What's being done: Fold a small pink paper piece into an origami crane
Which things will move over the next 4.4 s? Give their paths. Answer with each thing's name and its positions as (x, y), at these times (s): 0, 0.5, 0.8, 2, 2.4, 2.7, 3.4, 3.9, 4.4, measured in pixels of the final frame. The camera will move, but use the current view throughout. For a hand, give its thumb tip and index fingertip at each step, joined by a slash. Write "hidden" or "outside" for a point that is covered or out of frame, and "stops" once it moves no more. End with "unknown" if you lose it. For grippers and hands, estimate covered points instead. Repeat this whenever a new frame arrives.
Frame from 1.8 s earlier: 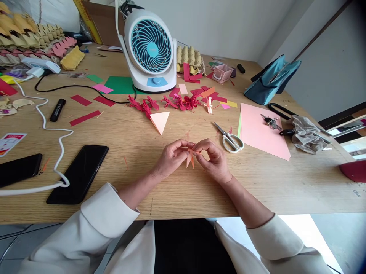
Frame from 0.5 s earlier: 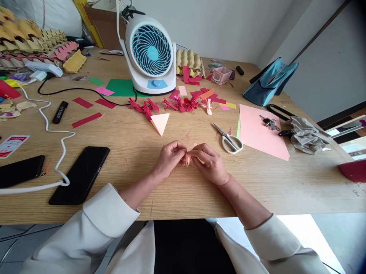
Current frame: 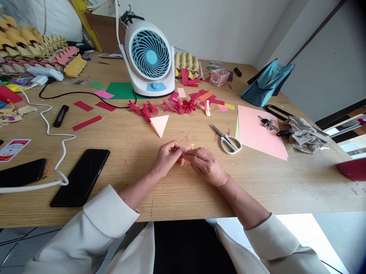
small pink folded origami paper: (185, 157) (190, 156) (192, 155) (195, 154) (195, 156) (195, 160) (195, 162) (197, 159) (198, 157)
left hand: (189, 148)/(182, 154) (190, 150)/(185, 155) (191, 153)/(187, 157) (193, 156)/(190, 159) (191, 155)/(187, 160) (191, 157)/(184, 164) (189, 158)/(184, 164) (191, 159)/(187, 164) (192, 158)/(188, 163)
right hand: (192, 161)/(182, 162) (189, 151)/(193, 154) (190, 150)/(196, 153) (193, 149)/(195, 151) (191, 151)/(192, 153) (188, 155)/(190, 156) (187, 157)/(190, 160) (190, 155)/(191, 157) (193, 151)/(194, 154)

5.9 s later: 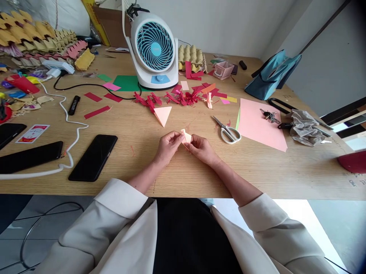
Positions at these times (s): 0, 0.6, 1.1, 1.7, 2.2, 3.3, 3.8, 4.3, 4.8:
small pink folded origami paper: (186, 138) (183, 140) (184, 146) (182, 141) (186, 134) (183, 132) (183, 132) (182, 137) (184, 140)
right hand: (184, 143)/(189, 147) (182, 146)/(186, 152) (182, 143)/(184, 152) (181, 148)/(185, 155) (184, 142)/(188, 149) (184, 142)/(188, 145) (184, 142)/(188, 145) (184, 147)/(188, 150) (182, 147)/(186, 150)

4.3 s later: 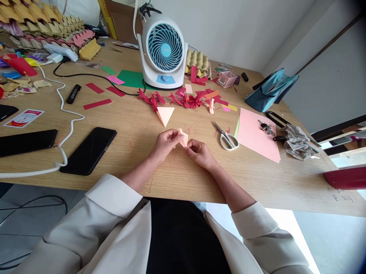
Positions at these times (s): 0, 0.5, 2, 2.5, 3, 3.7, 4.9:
small pink folded origami paper: (184, 139) (185, 142) (181, 139) (185, 144) (183, 149) (182, 149) (186, 140)
left hand: (185, 136)/(182, 137) (187, 138)/(182, 143) (186, 139)/(183, 143) (186, 142)/(183, 148) (186, 144)/(182, 148) (185, 140)/(179, 147) (189, 134)/(182, 141)
right hand: (184, 148)/(188, 152) (183, 149)/(186, 152) (188, 142)/(188, 151) (192, 141)/(195, 139) (187, 145)/(191, 145) (185, 146)/(189, 144) (184, 148)/(183, 151)

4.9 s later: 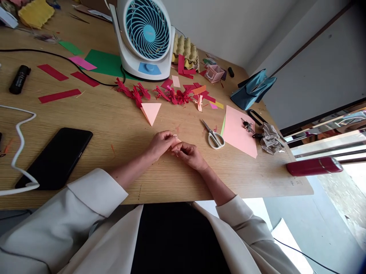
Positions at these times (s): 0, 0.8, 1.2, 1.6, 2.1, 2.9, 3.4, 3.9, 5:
small pink folded origami paper: (176, 142) (177, 139) (179, 139) (180, 137) (178, 136) (180, 145) (179, 148) (174, 161) (178, 165)
left hand: (178, 136)/(172, 143) (177, 132)/(173, 139) (178, 132)/(174, 139) (181, 131)/(176, 138) (180, 130)/(172, 137) (179, 137)/(180, 139) (177, 140)/(181, 141) (175, 152)/(177, 155) (179, 175)/(184, 163)
right hand: (174, 151)/(173, 153) (175, 150)/(173, 151) (179, 147)/(177, 149) (183, 145)/(178, 146) (191, 141)/(187, 142) (185, 150)/(181, 145) (185, 151)/(182, 145) (181, 159)/(179, 160) (182, 168)/(181, 169)

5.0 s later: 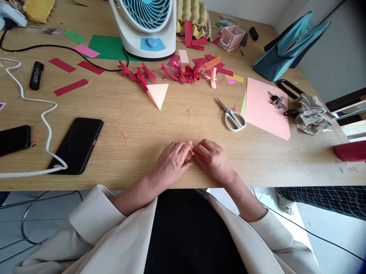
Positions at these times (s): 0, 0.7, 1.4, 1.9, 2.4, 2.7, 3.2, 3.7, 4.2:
left hand: (192, 161)/(196, 147) (188, 157)/(192, 153) (183, 158)/(197, 149) (185, 158)/(198, 147) (187, 160)/(198, 149) (190, 158)/(196, 150) (191, 149)/(191, 150) (189, 150)/(193, 146) (188, 152)/(194, 145)
right hand: (195, 152)/(194, 154) (196, 147)/(196, 151) (196, 144)/(196, 142) (202, 159)/(192, 152) (200, 158)/(192, 151) (198, 159)/(192, 151) (198, 159)/(190, 153) (197, 159)/(188, 152) (196, 158)/(187, 155)

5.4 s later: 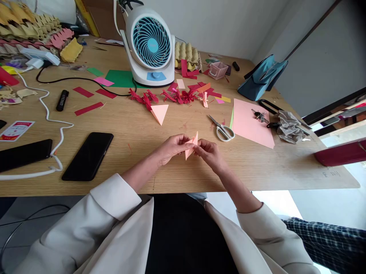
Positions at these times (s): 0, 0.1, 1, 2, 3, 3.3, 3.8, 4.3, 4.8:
small pink folded origami paper: (192, 146) (186, 147) (177, 144) (187, 133) (183, 136) stops
left hand: (196, 145)/(191, 145) (194, 143)/(188, 144) (182, 131)/(176, 137) (180, 137)/(185, 131) (183, 134)/(180, 135) (182, 134)/(181, 134) (182, 132)/(177, 139) (183, 134)/(178, 139) (185, 135)/(182, 136)
right hand: (192, 145)/(194, 152) (187, 145)/(190, 151) (178, 139)/(183, 143) (189, 128)/(191, 136) (183, 134)/(185, 138) (183, 134)/(184, 138) (181, 135)/(186, 139) (182, 134)/(186, 138) (180, 137)/(186, 141)

